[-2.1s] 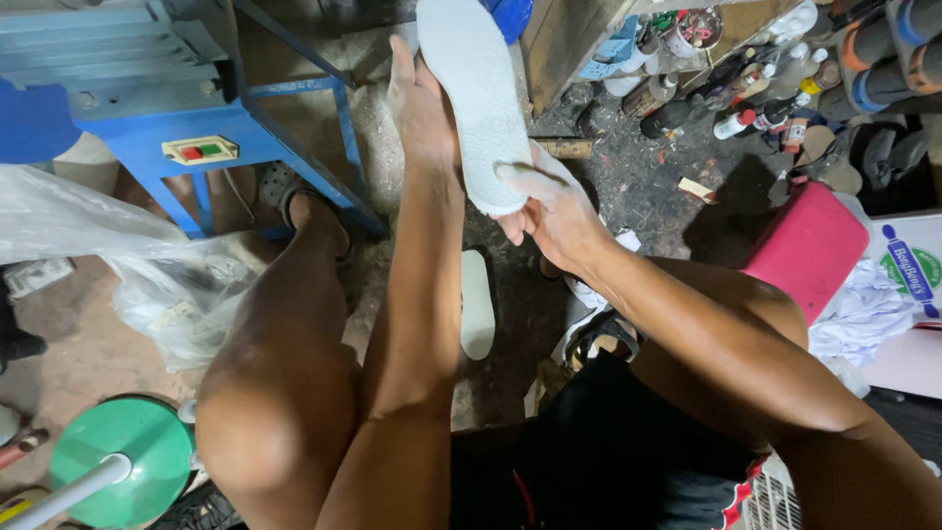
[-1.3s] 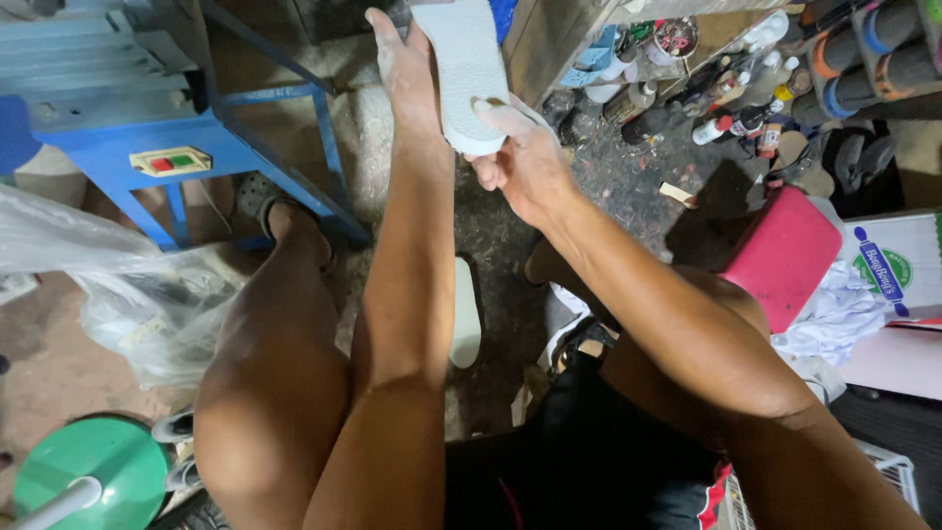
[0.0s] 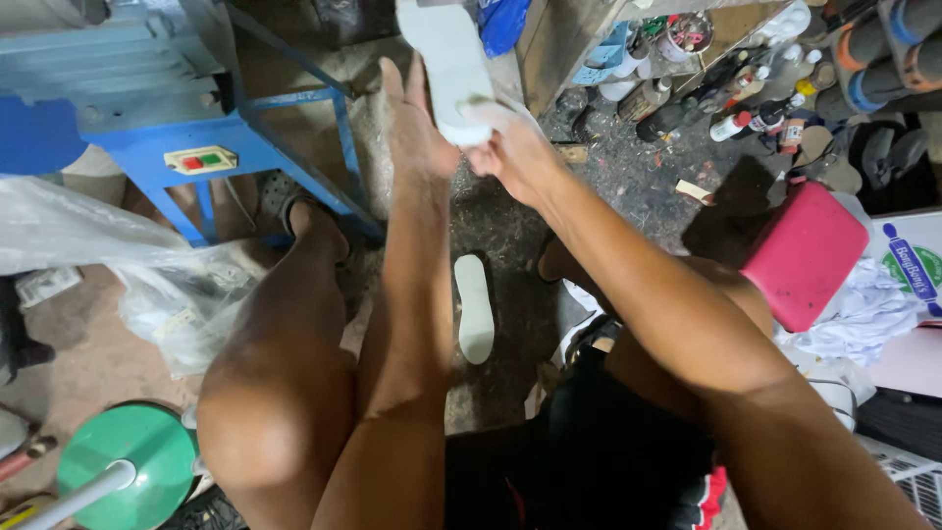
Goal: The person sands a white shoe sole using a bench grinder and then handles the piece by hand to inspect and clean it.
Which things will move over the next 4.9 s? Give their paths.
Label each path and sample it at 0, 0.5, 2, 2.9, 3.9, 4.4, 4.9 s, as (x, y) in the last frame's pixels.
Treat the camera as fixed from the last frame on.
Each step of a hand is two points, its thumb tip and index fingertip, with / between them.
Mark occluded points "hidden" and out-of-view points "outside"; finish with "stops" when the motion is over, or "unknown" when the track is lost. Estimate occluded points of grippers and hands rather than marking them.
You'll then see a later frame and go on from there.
white shoe sole: (450, 68) (431, 47) (450, 93) (497, 81) (480, 106) (425, 49) (428, 50)
left hand: (379, 67)/(427, 48) (386, 24)/(417, 23) (375, 31)/(414, 16) (410, 26)/(470, 6) (421, 44)/(451, 29) (396, 55)/(429, 44) (383, 21)/(413, 23)
right hand: (470, 109)/(458, 109) (440, 44)/(432, 64) (471, 154)/(459, 128) (518, 135)/(504, 120) (511, 178)/(493, 146) (452, 82)/(442, 87) (434, 45)/(426, 41)

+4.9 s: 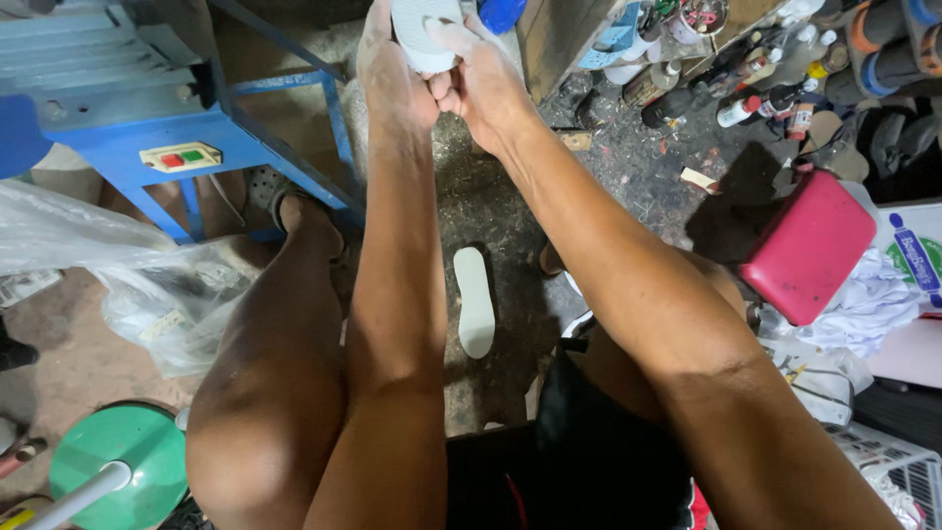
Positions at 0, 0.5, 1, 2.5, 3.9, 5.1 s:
white shoe sole: (427, 29) (434, 41) (441, 51) (461, 46) (499, 127) (451, 36)
left hand: outside outside outside (359, 0)/outside (430, 53)/(426, 23) outside
right hand: (434, 25)/(425, 18) (443, 53)/(434, 42) (449, 77)/(445, 73) (471, 64)/(463, 64) (559, 210)/(555, 171) (464, 24)/(456, 29)

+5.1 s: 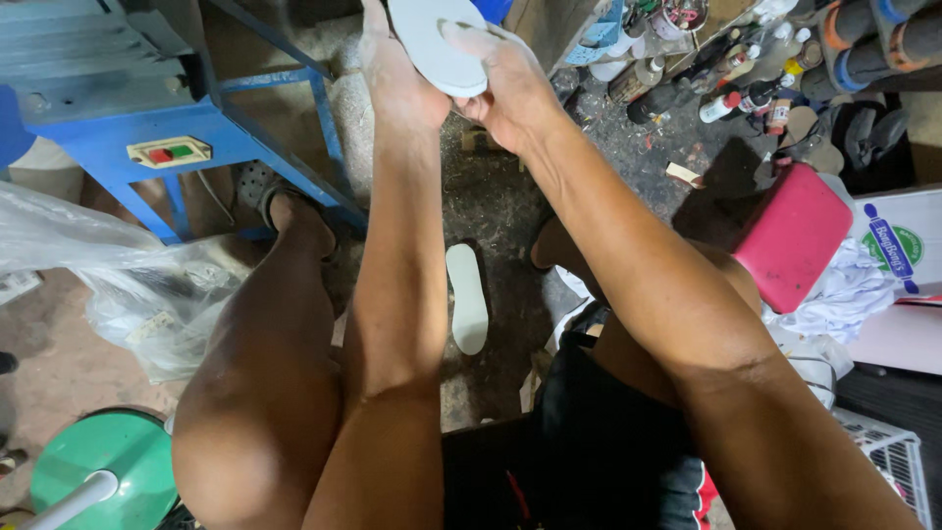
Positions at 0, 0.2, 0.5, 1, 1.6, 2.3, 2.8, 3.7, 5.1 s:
white shoe sole: (437, 40) (441, 55) (450, 71) (451, 60) (461, 76) (472, 76) (475, 54) (484, 91) (479, 96)
left hand: outside (360, 1)/outside (356, 9)/outside (371, 15)/(428, 0) (368, 9)/outside (370, 42)/(445, 10) (370, 5)/outside (373, 43)/(441, 6) (416, 18)/(453, 9)
right hand: (450, 29)/(442, 33) (458, 54)/(448, 59) (469, 95)/(458, 95) (474, 72)/(463, 75) (480, 105)/(468, 96) (497, 111)/(486, 102) (493, 63)/(481, 61) (516, 133)/(501, 121) (505, 138)/(492, 124)

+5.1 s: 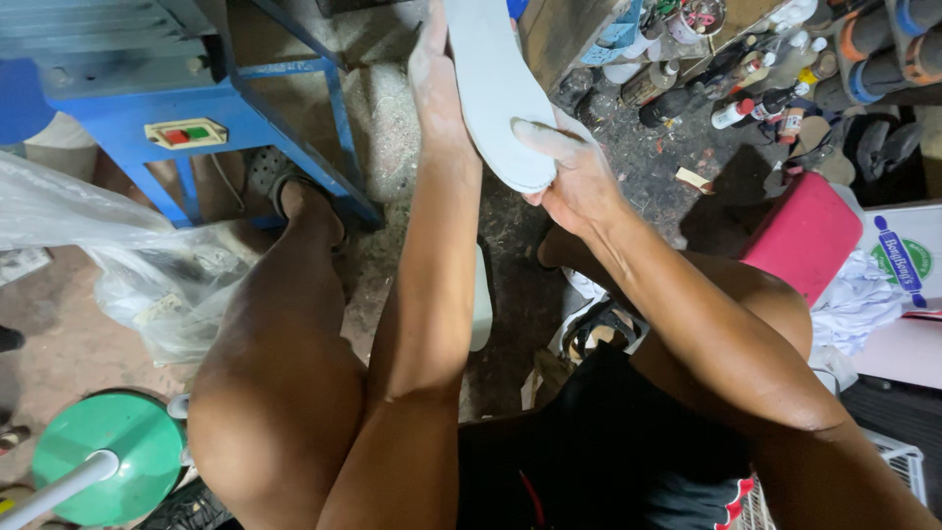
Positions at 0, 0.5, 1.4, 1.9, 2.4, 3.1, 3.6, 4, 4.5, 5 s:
white shoe sole: (496, 85) (473, 73) (468, 58) (456, 54) (443, 34) (455, 65) (458, 100) (432, 11) (445, 66) (431, 2)
left hand: (435, 5)/outside (410, 28)/(451, 11) (418, 27)/(446, 19) (400, 1)/outside outside (408, 11)/outside (405, 59)/(430, 46) outside (390, 43)/(437, 26) outside
right hand: (522, 126)/(508, 113) (501, 113)/(489, 105) (491, 83)/(478, 79) (486, 74)/(476, 53) (463, 33)/(466, 7) (486, 113)/(477, 84) (487, 147)/(484, 113) (458, 18)/outside (476, 112)/(467, 79) (452, 18)/(449, 6)

